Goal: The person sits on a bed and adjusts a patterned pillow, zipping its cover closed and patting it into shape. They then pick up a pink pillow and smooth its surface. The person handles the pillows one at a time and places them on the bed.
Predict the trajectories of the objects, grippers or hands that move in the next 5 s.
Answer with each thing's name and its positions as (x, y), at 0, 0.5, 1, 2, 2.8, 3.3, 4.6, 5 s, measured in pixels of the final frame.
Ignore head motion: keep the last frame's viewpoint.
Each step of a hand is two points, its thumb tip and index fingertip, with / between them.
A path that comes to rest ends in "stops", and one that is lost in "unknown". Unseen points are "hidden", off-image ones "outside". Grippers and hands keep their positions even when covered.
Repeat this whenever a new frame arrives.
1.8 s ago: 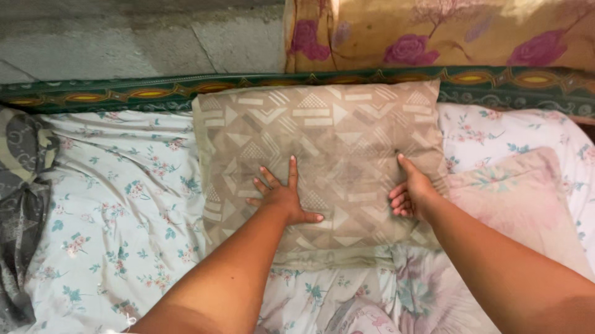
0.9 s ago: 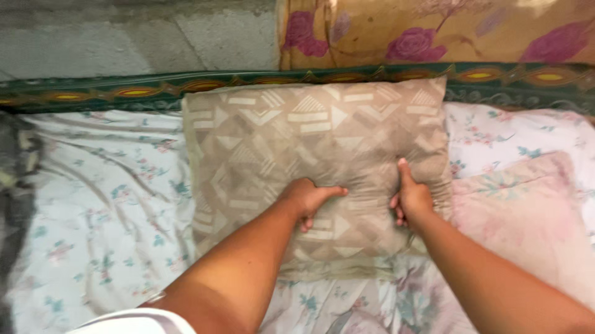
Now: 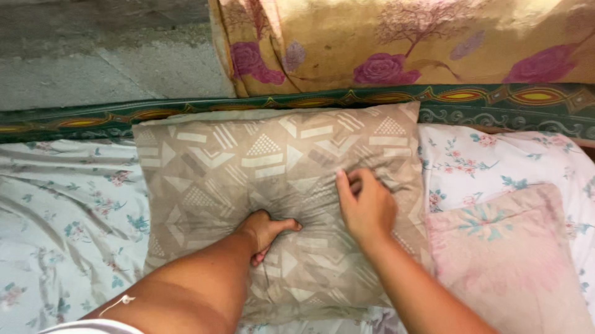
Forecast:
beige geometric-patterned pillow: (286, 206) (276, 208) (271, 212) (266, 214) (277, 209) stops
left hand: (302, 226)/(271, 251) (301, 230)/(268, 256) (167, 248)/(143, 255) (182, 214)/(150, 197) (213, 154)/(195, 123) (212, 154)/(195, 125) stops
right hand: (342, 176)/(358, 184) (358, 207)/(397, 181) (394, 243)/(452, 245) (364, 198)/(408, 167) (223, 136)/(227, 89) (295, 128)/(322, 94) (326, 147)/(367, 110) (351, 184)/(389, 157)

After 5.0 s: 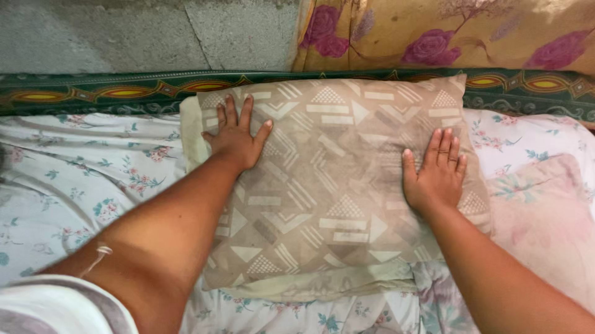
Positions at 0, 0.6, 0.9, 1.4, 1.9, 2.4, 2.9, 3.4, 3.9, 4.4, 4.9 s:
left hand: (268, 123)/(246, 96) (289, 143)/(268, 113) (219, 150)/(174, 139) (291, 196)/(269, 166) (365, 186)/(356, 148) (298, 157)/(266, 131) (319, 186)/(310, 148) (274, 147)/(223, 109) (330, 171)/(316, 130) (328, 173)/(316, 132) (327, 175)/(315, 136)
right hand: (406, 152)/(440, 128) (404, 153)/(418, 126) (405, 153)/(423, 124) (403, 155)/(420, 127) (403, 156)/(419, 129) (400, 157)/(416, 130) (400, 156)/(417, 129) (400, 154)/(418, 126) (358, 103)/(383, 65) (440, 88)/(476, 81) (476, 143)/(520, 149)

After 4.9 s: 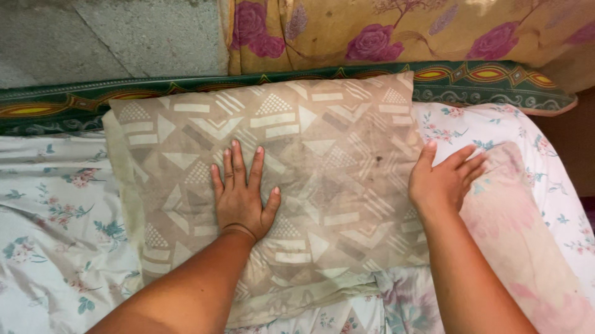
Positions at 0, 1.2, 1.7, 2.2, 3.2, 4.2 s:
left hand: (276, 187)/(258, 147) (144, 250)/(162, 281) (163, 223)/(138, 223) (219, 161)/(180, 135) (218, 117)/(177, 94) (217, 117)/(175, 92)
right hand: (421, 141)/(464, 143) (388, 204)/(418, 184) (386, 203)/(414, 182) (383, 161)/(422, 147) (363, 118)/(377, 110) (361, 111)/(374, 108)

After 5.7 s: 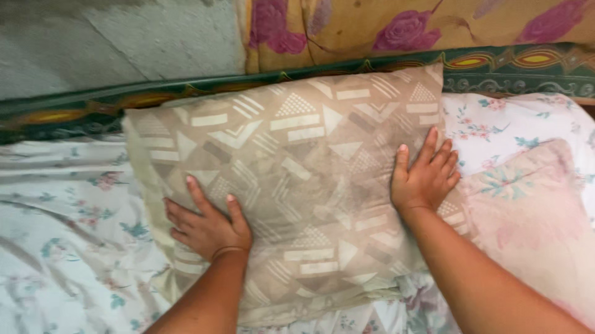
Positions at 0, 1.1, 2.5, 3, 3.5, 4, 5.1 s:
beige geometric-patterned pillow: (299, 187) (297, 164) (320, 189) (322, 189) (331, 184) (306, 165) (306, 165)
left hand: (232, 190)/(189, 175) (219, 187)/(179, 172) (195, 129)/(172, 101) (196, 123)/(183, 97) (189, 116)/(172, 87) (262, 190)/(220, 146) (256, 192)/(217, 145)
right hand: (403, 148)/(437, 129) (356, 184)/(388, 158) (296, 127)/(313, 93) (297, 124)/(312, 89) (290, 115)/(306, 81) (293, 110)/(312, 80) (318, 229)/(359, 214)

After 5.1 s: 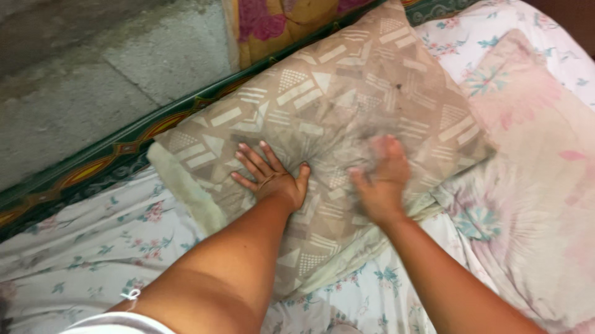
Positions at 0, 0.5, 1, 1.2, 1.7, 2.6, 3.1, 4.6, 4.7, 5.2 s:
pink pillow with a pale floral side: (530, 176) (560, 162) (572, 74) outside (243, 329) outside outside outside outside outside
left hand: (306, 166)/(258, 145) (309, 159)/(259, 138) (278, 205)/(246, 174) (221, 224)/(252, 218) outside unknown
right hand: (367, 171)/(393, 144) (562, 148)/(565, 150) unknown

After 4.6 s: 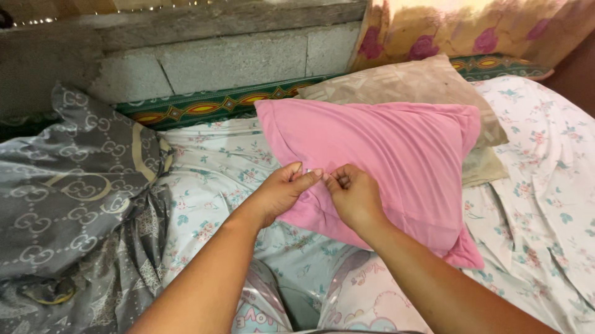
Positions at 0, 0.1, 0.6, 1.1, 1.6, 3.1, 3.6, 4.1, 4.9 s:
pink pillow with a pale floral side: (377, 172) (382, 175) (354, 176) (326, 212) (326, 205) (317, 199) (317, 209) stops
left hand: (318, 172)/(300, 184) (325, 174)/(301, 184) (235, 91)/(217, 102) (243, 216)/(235, 214) (306, 237)/(312, 192) (235, 207)/(235, 192) (208, 239)/(199, 220) (197, 254)/(195, 242) (231, 188)/(211, 191)
right hand: (326, 175)/(332, 180) (340, 178)/(343, 186) (470, 231)/(468, 244) (418, 211)/(429, 206) (378, 229)/(378, 204) (374, 207)/(370, 193) (440, 242)/(433, 226) (436, 235)/(441, 229) (409, 155)/(427, 145)

